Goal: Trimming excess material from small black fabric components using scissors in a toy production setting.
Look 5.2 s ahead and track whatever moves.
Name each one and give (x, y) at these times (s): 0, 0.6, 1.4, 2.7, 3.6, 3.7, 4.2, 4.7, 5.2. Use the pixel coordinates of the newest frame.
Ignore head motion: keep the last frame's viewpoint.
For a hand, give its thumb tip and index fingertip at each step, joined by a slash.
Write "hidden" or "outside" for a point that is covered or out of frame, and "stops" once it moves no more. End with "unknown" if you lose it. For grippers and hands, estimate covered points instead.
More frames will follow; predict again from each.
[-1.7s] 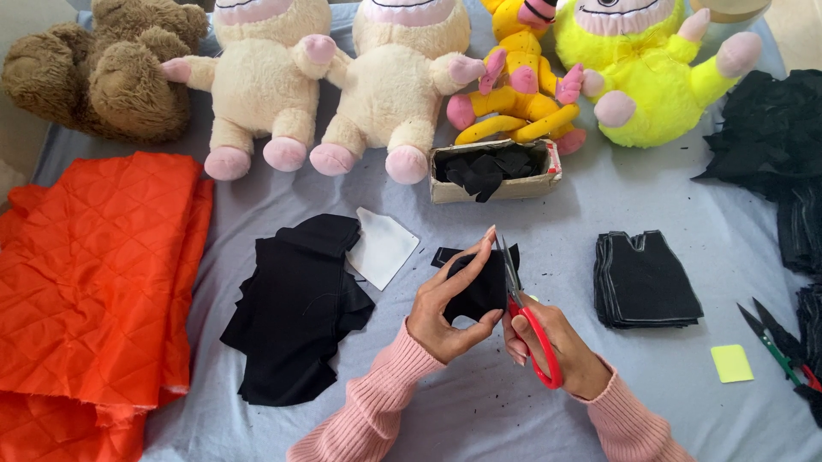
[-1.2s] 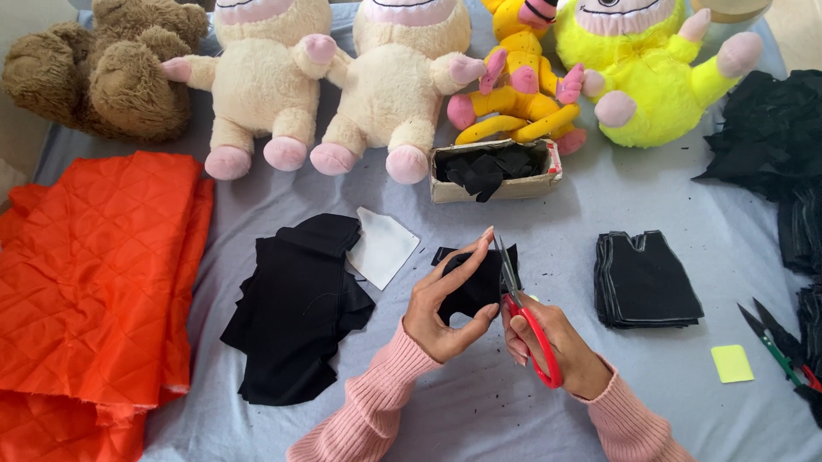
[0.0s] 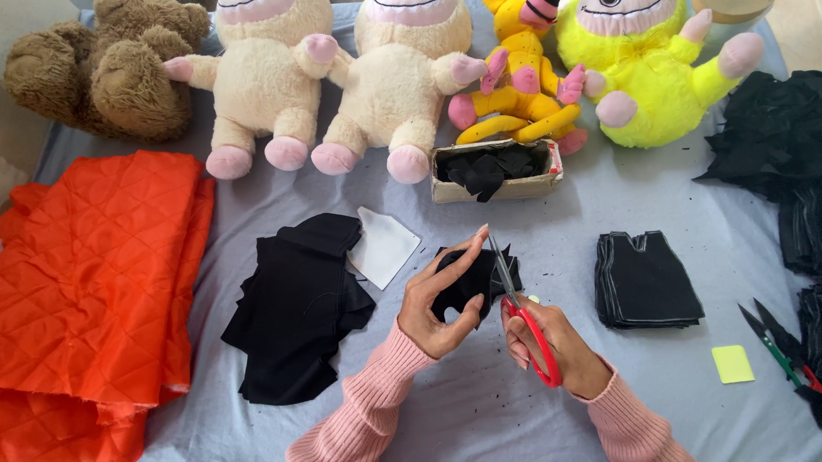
small black fabric cutout: (465, 282) (465, 282) (455, 278) (592, 310) (629, 273) (633, 268) (668, 243) (662, 269) (662, 266)
left hand: (475, 295)/(481, 238) (474, 297)/(482, 239) (467, 290)/(470, 233) (494, 346)/(460, 260) (457, 324)/(451, 270) (456, 324)/(452, 273) (450, 320)/(447, 273) stops
right hand: (508, 317)/(508, 337) (507, 318)/(508, 336) (512, 315)/(515, 334) (598, 308)/(607, 300) (658, 283)/(641, 273) (650, 269)/(650, 265) (691, 251)/(693, 224) (666, 279)/(670, 272) (660, 292)/(687, 258)

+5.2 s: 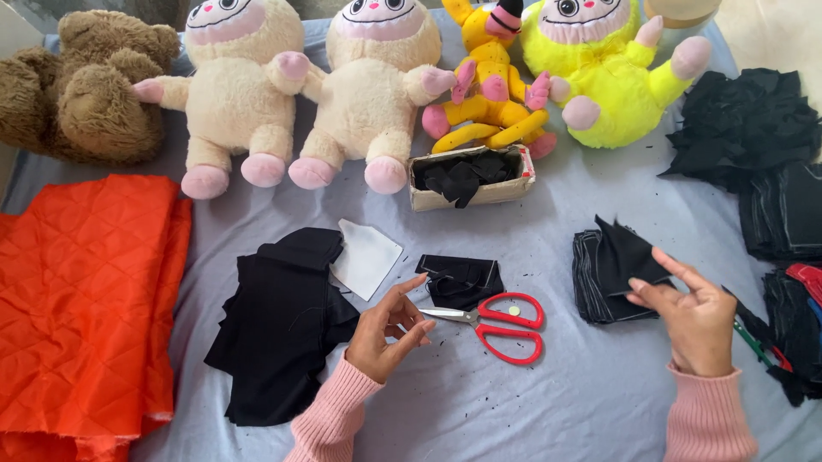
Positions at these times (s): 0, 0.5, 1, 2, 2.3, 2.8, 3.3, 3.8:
red-handled scissors: (488, 322) (488, 322) (488, 322) (488, 322) (488, 322) (485, 326) (528, 315) (533, 256)
small black fabric cutout: (628, 259) (648, 228) (628, 267) (607, 233) stops
black fabric piece with white stitching: (462, 280) (462, 280) (462, 280) (462, 280) (462, 280) (455, 278) (431, 244) (456, 280)
left hand: (433, 323)/(425, 278) (437, 325)/(431, 280) (433, 322)/(428, 279) (412, 313)/(405, 271) (417, 296)/(418, 276) (444, 251)/(427, 262) (425, 284)/(394, 287) (457, 303)/(449, 273)
right hand: (630, 284)/(653, 250) (655, 258)/(682, 217) (634, 308)/(656, 263) (594, 329)/(614, 311) (572, 318)/(590, 302) (508, 341)/(503, 315) (514, 334)/(531, 316) (487, 274)/(493, 246)

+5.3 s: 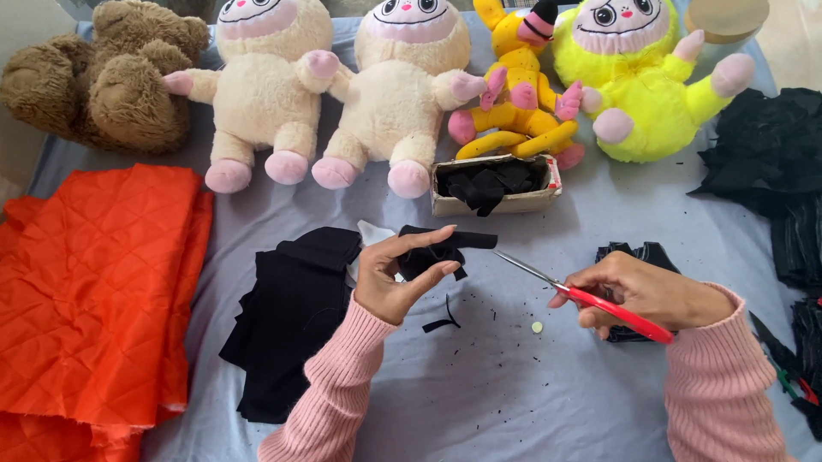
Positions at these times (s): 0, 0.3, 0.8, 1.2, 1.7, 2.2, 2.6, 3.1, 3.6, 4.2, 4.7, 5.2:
red-handled scissors: (581, 295) (578, 307) (578, 307) (577, 308) (567, 316) (564, 316) (568, 315) (564, 319) (558, 324) (552, 323) (548, 325) (553, 331)
black fabric piece with white stitching: (437, 253) (450, 278) (463, 281) (461, 280) (459, 281) (467, 289) (468, 290) (460, 302) (471, 312) (467, 316) stops
left hand: (457, 265)/(450, 233) (459, 278)/(454, 228) (469, 300)/(472, 245) (467, 301)/(467, 240) (465, 310)/(463, 234) (475, 320)/(477, 245) (477, 318)/(478, 243) (466, 306)/(472, 242) (480, 321)/(493, 257) (486, 331)/(497, 261) (488, 334)/(496, 254) (482, 324)/(495, 260)
right hand: (568, 320)/(554, 318) (560, 327)/(561, 332) (562, 328)/(585, 339) (563, 330)/(569, 340) (602, 382)/(551, 338) (578, 368)/(547, 340) (554, 333)/(561, 344) (569, 367)/(552, 340) (566, 368)/(550, 343) (546, 362)/(558, 346) (533, 358)/(567, 338) (549, 357)/(561, 352)

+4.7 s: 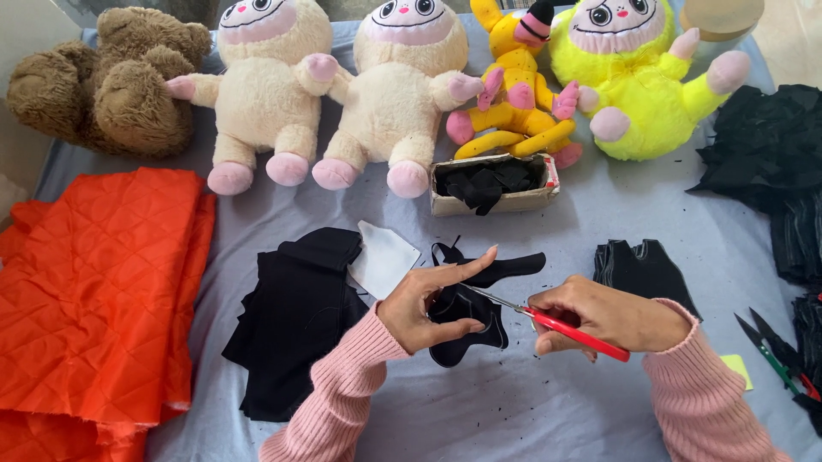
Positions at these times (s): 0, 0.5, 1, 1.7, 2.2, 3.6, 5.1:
red-handled scissors: (543, 320) (547, 324) (530, 318) (518, 306) (538, 324) (533, 293) (523, 301)
black fabric piece with white stitching: (464, 316) (464, 317) (469, 334) (453, 326) (460, 329) (472, 316) (466, 300)
black fabric offcut strip: (505, 267) (500, 271) (504, 277) (451, 254) stops
left hand: (484, 329)/(492, 251) (479, 320)/(491, 256) (484, 326)/(498, 260) (438, 295)/(414, 249) (442, 323)/(427, 267) (470, 299)/(464, 266) (481, 303)/(484, 280)
right hand: (530, 354)/(564, 333) (544, 352)/(558, 348) (517, 340)/(527, 341) (499, 321)/(521, 333) (525, 329)/(525, 347) (493, 308)/(511, 305) (488, 316)/(505, 309)

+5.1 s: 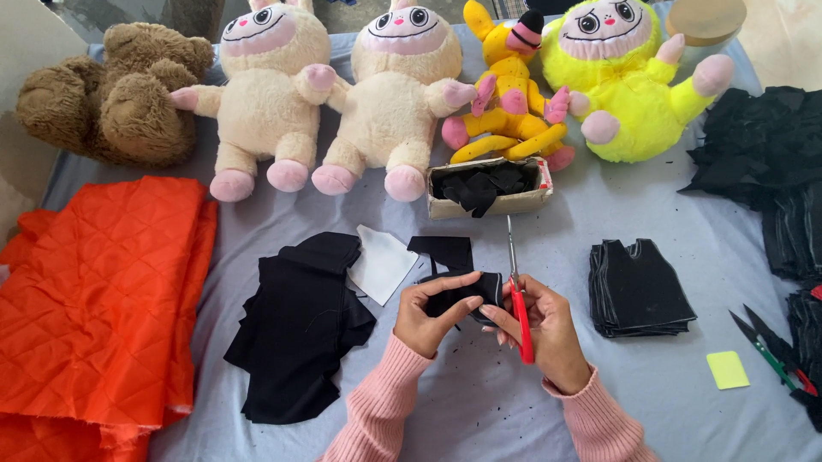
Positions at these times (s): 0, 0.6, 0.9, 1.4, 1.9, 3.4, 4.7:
red-handled scissors: (518, 296) (509, 324) (511, 324) (502, 336) (483, 342) (493, 343) (495, 342)
black fabric piece with white stitching: (462, 296) (441, 277) (441, 278) (423, 270) stops
left hand: (477, 299)/(480, 277) (464, 292)/(442, 253) (457, 292)/(437, 250) (446, 285)/(413, 242) (455, 288)/(421, 248) stops
right hand: (484, 312)/(500, 305) (491, 326)/(485, 345) (483, 333)/(482, 339) (504, 356)/(463, 343) (491, 378)/(460, 360) (485, 348)/(474, 360) (482, 345)/(480, 361)

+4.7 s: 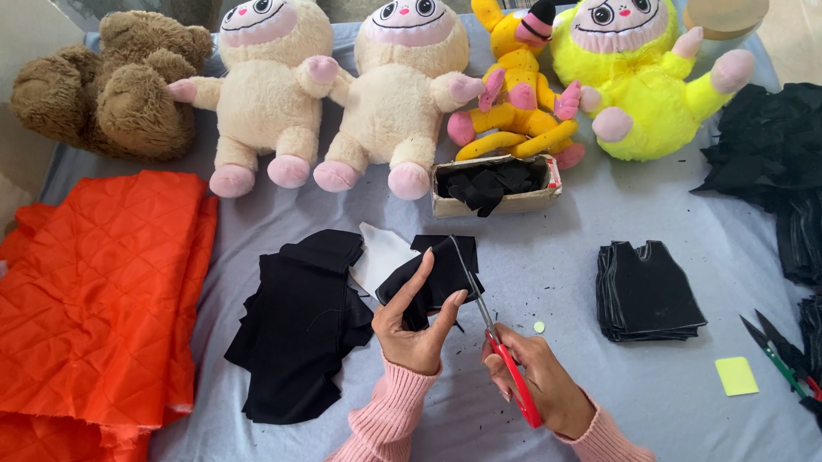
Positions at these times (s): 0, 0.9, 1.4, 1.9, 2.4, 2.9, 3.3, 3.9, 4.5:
left hand: (464, 291)/(430, 255) (462, 292)/(429, 255) (463, 291)/(429, 255) (462, 291)/(427, 256) (462, 289)/(429, 255) (474, 298)/(441, 258) stops

